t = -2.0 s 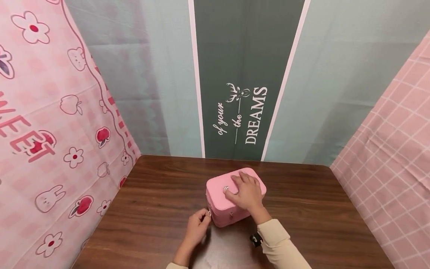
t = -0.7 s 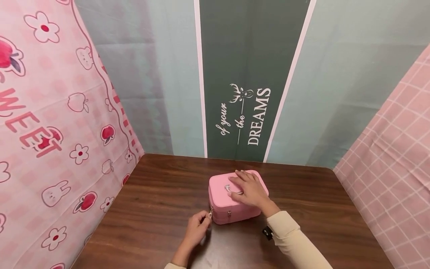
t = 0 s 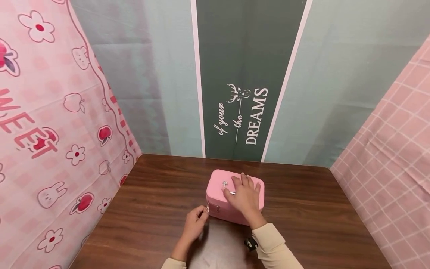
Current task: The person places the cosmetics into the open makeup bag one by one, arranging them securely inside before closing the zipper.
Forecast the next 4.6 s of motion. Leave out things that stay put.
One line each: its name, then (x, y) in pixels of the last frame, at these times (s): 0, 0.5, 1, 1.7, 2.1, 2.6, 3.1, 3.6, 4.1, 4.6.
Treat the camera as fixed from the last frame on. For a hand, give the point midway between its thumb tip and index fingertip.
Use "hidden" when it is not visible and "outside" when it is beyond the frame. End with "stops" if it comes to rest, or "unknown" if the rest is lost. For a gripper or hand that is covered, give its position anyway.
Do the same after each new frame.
left hand: (211, 218) (209, 220) (212, 218) (213, 213) (211, 195) (216, 192) (216, 186) (219, 181) (221, 181) (223, 203)
right hand: (233, 184) (239, 189) (239, 189) (246, 188) (266, 192) (266, 193) (263, 204) (256, 214) (254, 216) (255, 188)

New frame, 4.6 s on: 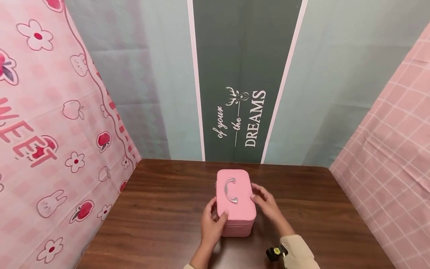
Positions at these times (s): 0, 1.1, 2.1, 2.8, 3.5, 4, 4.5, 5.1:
left hand: (225, 206) (224, 206) (212, 202) (222, 211) (217, 195) (216, 191) (208, 197) (191, 198)
right hand: (256, 190) (255, 182) (263, 183) (259, 180) (270, 192) (270, 197) (278, 199) (291, 204)

